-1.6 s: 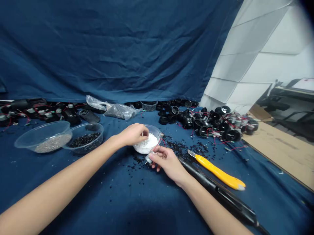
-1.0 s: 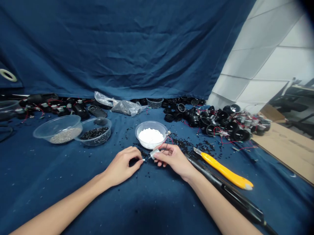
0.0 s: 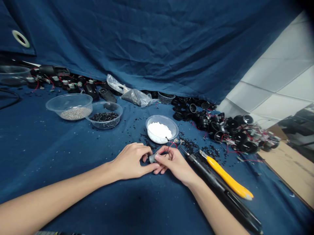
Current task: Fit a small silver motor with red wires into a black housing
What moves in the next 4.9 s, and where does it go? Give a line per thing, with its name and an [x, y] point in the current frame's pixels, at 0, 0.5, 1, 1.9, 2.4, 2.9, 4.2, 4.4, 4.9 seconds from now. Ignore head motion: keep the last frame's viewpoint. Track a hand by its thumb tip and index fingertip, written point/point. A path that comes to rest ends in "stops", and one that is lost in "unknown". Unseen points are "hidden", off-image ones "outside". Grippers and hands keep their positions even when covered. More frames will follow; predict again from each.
small silver motor with red wires: [153, 159] [155, 155] [157, 153] [156, 154] [156, 153] [156, 153] [164, 151] [164, 151] [165, 148]
left hand: [158, 165]/[149, 161] [151, 161]/[154, 158] [151, 158]/[158, 152] [155, 162]/[153, 154] [153, 159]/[152, 153] [153, 160]/[154, 152] [149, 159]/[148, 156] stops
right hand: [154, 156]/[158, 156] [156, 153]/[158, 153] [160, 151]/[159, 151] [157, 155]/[155, 152] [157, 154]/[156, 149] [157, 158]/[155, 151] [166, 150]/[164, 147] [166, 150]/[163, 147] [167, 146]/[166, 144]

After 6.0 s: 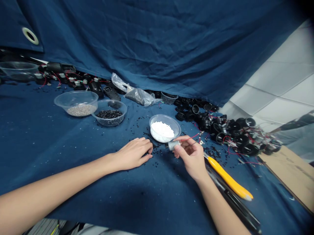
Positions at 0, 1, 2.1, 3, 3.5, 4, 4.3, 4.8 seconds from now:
small silver motor with red wires: [174, 146] [170, 148] [167, 153] [169, 156] [164, 155] [165, 154] [164, 154] [163, 158]
tiny white plastic gear: hidden hidden [153, 175] [156, 162] [157, 155] [158, 157] [157, 159] hidden
left hand: [153, 155]/[149, 155] [154, 145]/[154, 147] [155, 170]/[151, 162] [158, 166]/[155, 168] [160, 155]/[157, 155] [159, 158]/[158, 154] [159, 160]/[158, 155] [159, 164]/[159, 161]
right hand: [173, 145]/[174, 142] [169, 146]/[171, 144] [166, 150]/[168, 149] [166, 152]/[170, 153] [163, 154]/[165, 151] [164, 154]/[165, 150] [163, 154]/[164, 149] [161, 158]/[163, 154]

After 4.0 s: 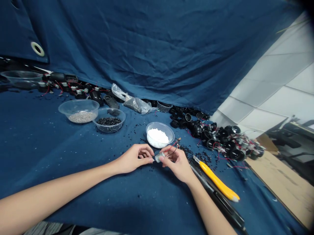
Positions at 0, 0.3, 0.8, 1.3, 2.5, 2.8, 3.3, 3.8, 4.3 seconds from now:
small silver motor with red wires: [159, 157] [159, 158] [158, 161] [163, 188] [160, 188] [160, 191] [160, 189] stops
left hand: [155, 161]/[154, 158] [155, 163]/[154, 159] [154, 167]/[154, 165] [157, 193]/[160, 190] [154, 201]/[158, 189] [155, 201]/[157, 187] [155, 201]/[158, 188] [157, 200]/[157, 189] [157, 199]/[157, 188]
right hand: [158, 157]/[160, 154] [158, 157]/[159, 154] [156, 161]/[158, 158] [162, 193]/[162, 192] [154, 192]/[157, 193] stops

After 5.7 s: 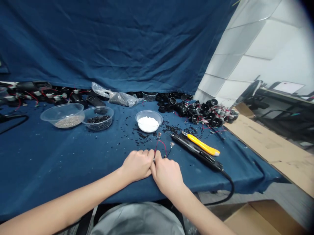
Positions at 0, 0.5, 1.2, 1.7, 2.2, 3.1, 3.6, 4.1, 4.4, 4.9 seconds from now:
small silver motor with red wires: [155, 159] [155, 163] [153, 161] [153, 160] [154, 160] [163, 160] [158, 158] [156, 157] stops
left hand: [149, 161]/[149, 158] [151, 164]/[150, 159] [150, 163]/[151, 160] [149, 162]/[151, 159] [150, 164]/[151, 158] [153, 167]/[154, 164] [153, 161]/[154, 159] [152, 160]/[152, 157] [152, 160]/[152, 157] [151, 157]/[151, 157]
right hand: [152, 159]/[155, 159] [152, 162]/[156, 162] [153, 162]/[156, 162] [152, 160]/[155, 162] [152, 161]/[155, 163] [152, 161]/[160, 164] [156, 156]/[160, 158] [157, 156]/[160, 158] [158, 156]/[160, 159] [155, 156]/[157, 158]

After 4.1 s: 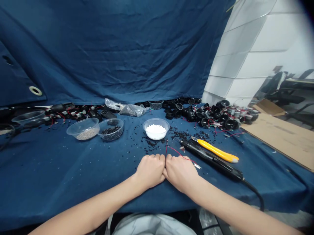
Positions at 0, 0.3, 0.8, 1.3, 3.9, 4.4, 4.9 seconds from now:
small silver motor with red wires: [166, 165] [165, 165] [164, 165] [165, 164] [201, 147] hidden hidden
left hand: [161, 168]/[162, 164] [162, 168]/[162, 165] [160, 165]/[161, 165] [161, 166]/[162, 164] [146, 148]/[146, 152] stops
right hand: [166, 164]/[169, 166] [167, 164]/[169, 167] [164, 163]/[167, 165] [162, 164]/[167, 166] [186, 155]/[190, 152] unknown

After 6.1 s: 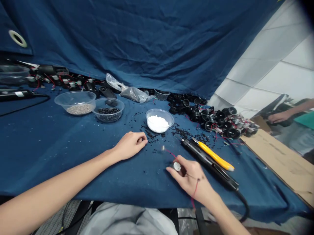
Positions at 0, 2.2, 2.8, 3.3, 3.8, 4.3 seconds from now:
small silver motor with long red wires and circuit board: [177, 167] [157, 158] [158, 156] [157, 151] [177, 148] [171, 141]
left hand: [148, 143]/[147, 146] [157, 155]/[154, 152] [158, 154]/[156, 151] [156, 153]/[154, 150] [168, 155]/[163, 154] [167, 142]/[164, 153]
right hand: [174, 169]/[180, 170] [160, 153]/[163, 155] [160, 152]/[163, 155] [159, 151]/[162, 155] [179, 142]/[176, 155] [171, 137]/[169, 146]

